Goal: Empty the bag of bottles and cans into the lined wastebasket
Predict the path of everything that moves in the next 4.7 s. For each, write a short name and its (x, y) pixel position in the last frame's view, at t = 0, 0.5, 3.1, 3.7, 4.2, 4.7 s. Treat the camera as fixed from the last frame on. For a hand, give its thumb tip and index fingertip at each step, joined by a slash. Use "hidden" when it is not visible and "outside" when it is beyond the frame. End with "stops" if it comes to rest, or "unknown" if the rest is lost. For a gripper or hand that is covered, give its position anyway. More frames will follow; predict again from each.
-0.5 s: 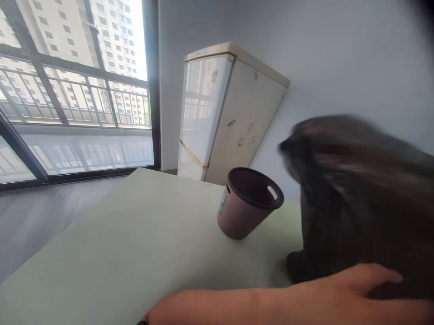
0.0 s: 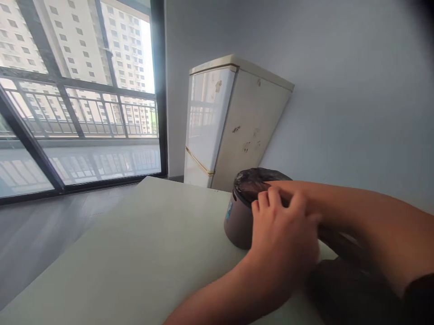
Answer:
black plastic bin liner: (261, 181) (283, 206) (258, 211) (258, 214) (257, 218) (279, 201)
small mauve wastebasket: (243, 215) (261, 219) (251, 221) (251, 220) (251, 220) (279, 210)
left hand: (313, 216)/(302, 201) (246, 202)/(259, 204) (225, 221)/(231, 206) unknown

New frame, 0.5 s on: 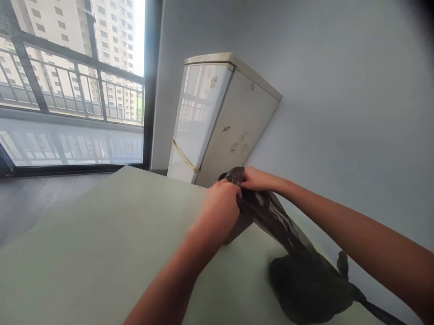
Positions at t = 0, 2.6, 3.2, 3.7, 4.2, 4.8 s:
black plastic bin liner: (261, 206) (239, 209) (238, 212) (237, 215) (258, 201) (297, 207)
small mauve wastebasket: (241, 217) (229, 218) (230, 218) (230, 217) (256, 210) (288, 214)
left hand: (228, 200)/(240, 202) (206, 217)/(213, 203) unknown

